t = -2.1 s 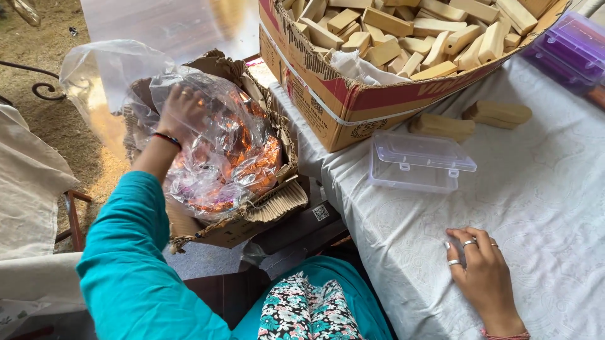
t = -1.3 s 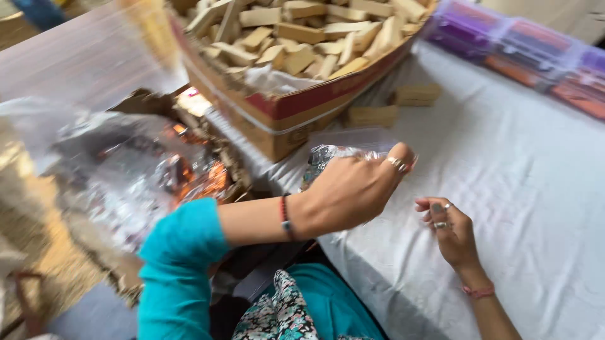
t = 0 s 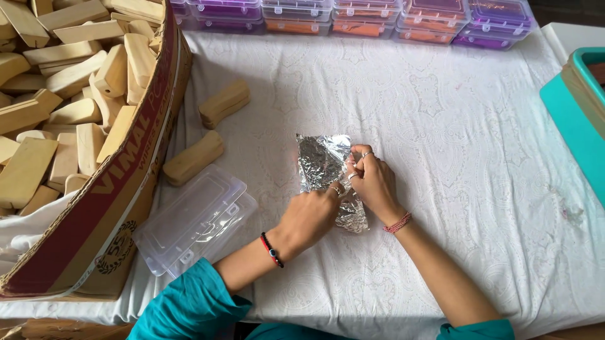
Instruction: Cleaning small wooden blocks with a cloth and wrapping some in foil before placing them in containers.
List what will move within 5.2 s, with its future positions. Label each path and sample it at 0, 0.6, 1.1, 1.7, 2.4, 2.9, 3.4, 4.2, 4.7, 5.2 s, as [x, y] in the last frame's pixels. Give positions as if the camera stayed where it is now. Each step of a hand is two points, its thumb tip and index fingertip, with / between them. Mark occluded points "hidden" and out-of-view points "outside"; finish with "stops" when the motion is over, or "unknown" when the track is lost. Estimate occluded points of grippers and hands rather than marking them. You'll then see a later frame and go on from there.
silver and orange foil sheet: [331, 178] [328, 181] [337, 183] [341, 187] [341, 187] [341, 187] [333, 194] [331, 190] [331, 194] [336, 196]
pair of wooden blocks: [224, 103] [224, 103] [224, 103] [223, 106] [320, 158] [326, 144] [324, 150] [330, 152] [330, 162] [336, 167]
left hand: [331, 201]/[334, 187] [360, 223]/[343, 171] [359, 213]/[351, 167] [356, 211]/[346, 166] [358, 210]/[350, 167] [359, 212]/[343, 168] [328, 171]/[322, 137] [316, 163]/[318, 140] [310, 170]/[317, 151] [308, 181]/[316, 160]
right hand: [348, 161]/[355, 150] [347, 164]/[353, 153] [355, 138]/[358, 122] [238, 112]/[216, 98] [330, 164]/[319, 143] [332, 149]/[324, 138] [336, 155]/[320, 142] [341, 136]/[337, 127] [348, 147]/[345, 143] [344, 163]/[338, 143]

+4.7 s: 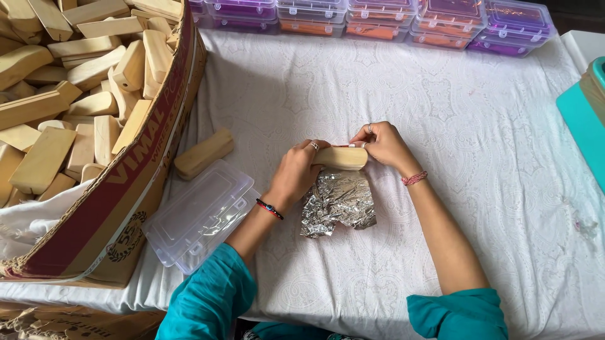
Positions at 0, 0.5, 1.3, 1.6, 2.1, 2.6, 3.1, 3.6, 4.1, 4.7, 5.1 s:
silver and orange foil sheet: [337, 192] [342, 193] [335, 196] [334, 194] [336, 192] [337, 190] [337, 188] [329, 184] [330, 182] stops
pair of wooden blocks: [339, 158] [345, 163] [345, 178] [342, 182] [342, 179] [345, 180] hidden hidden hidden hidden hidden
left hand: [319, 165]/[327, 146] [316, 176]/[325, 155] [326, 186]/[337, 155] [327, 184]/[335, 154] [323, 181]/[337, 155] [328, 182]/[338, 157] [330, 183]/[339, 159] [306, 228]/[314, 199] [301, 187]/[307, 150] [319, 179]/[326, 165] [320, 179]/[325, 166]
right hand: [356, 145]/[353, 141] [353, 159]/[348, 140] [352, 193]/[353, 164] [355, 186]/[354, 174] [354, 182]/[354, 173] [353, 185]/[351, 163] [354, 180]/[348, 171] [364, 182]/[347, 173] stops

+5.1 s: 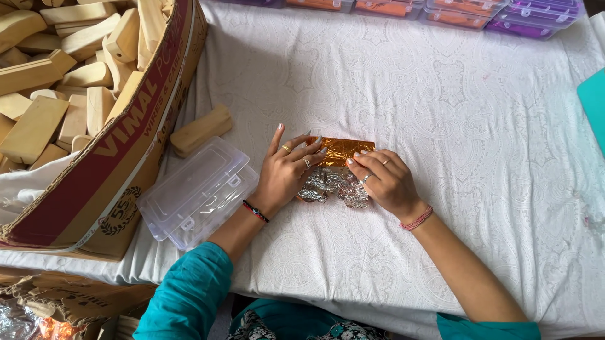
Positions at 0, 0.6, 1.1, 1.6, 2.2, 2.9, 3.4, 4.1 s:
silver and orange foil sheet: [336, 171] [339, 171] [340, 154] [339, 151] [337, 153] [342, 152] [342, 152] [344, 157]
left hand: [318, 168]/[324, 155] [312, 201]/[317, 188] [320, 145]/[320, 138] [320, 141]/[315, 137] [328, 137]/[326, 114] [330, 137]/[328, 138] [328, 135]/[323, 126] [325, 143]/[321, 146]
right hand: [361, 170]/[349, 164] [354, 176]/[353, 172] [346, 195]/[358, 165] [357, 148]/[361, 147] [358, 145]/[367, 136] [362, 142]/[370, 136] [365, 139]/[370, 130] [358, 175]/[361, 144]

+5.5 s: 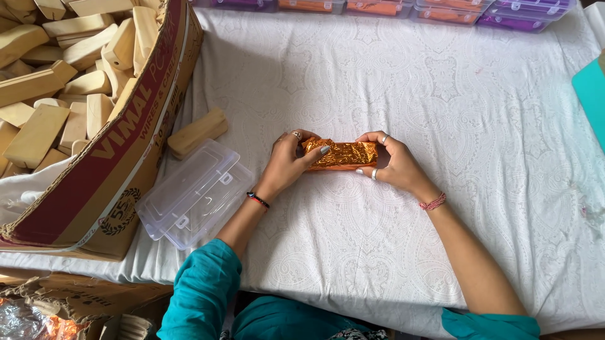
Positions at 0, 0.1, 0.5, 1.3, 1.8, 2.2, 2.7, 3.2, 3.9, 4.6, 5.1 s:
silver and orange foil sheet: [341, 155] [339, 154] [338, 153] [339, 153] [339, 157] [339, 157] [348, 154] [366, 139] [377, 135] [365, 140] [358, 141]
clear plastic hinged box: [195, 195] [195, 195] [195, 195] [195, 195] [195, 195] [195, 195] [195, 195] [194, 197] [231, 181] [337, 132] [326, 124]
left hand: [322, 148]/[315, 139] [322, 145]/[316, 142] [322, 141]/[319, 138] [321, 138]/[303, 120] [321, 143]/[324, 139] [325, 170]/[322, 141] [330, 174]/[324, 150] [288, 210]/[264, 196] [204, 172]/[204, 168] [308, 101]/[280, 96] [341, 165]/[341, 130]
right hand: [358, 172]/[357, 144] [357, 172]/[356, 142] [354, 143]/[355, 140] [359, 138]/[373, 127] [359, 143]/[356, 143] [353, 178]/[358, 147] [371, 168]/[364, 143] [389, 147]/[382, 134] [400, 142]/[389, 132] [385, 143]/[387, 132] [372, 143]/[376, 138]

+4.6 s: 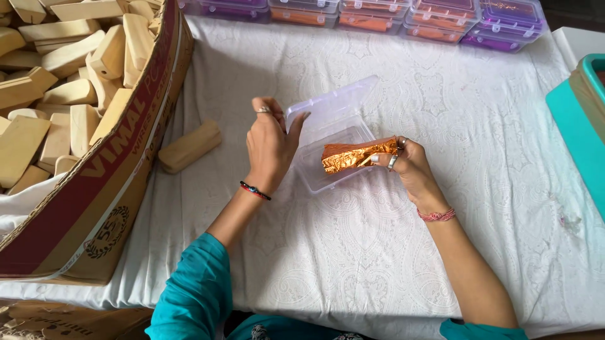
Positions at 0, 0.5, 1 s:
silver and orange foil sheet: [359, 155] [353, 156] [334, 153]
clear plastic hinged box: [333, 146] [321, 138] [321, 138]
left hand: [304, 115]/[276, 110] [337, 179]/[336, 145] [318, 172]/[315, 133]
right hand: [380, 158]/[381, 147] [366, 158]/[370, 153] [353, 155]/[362, 120]

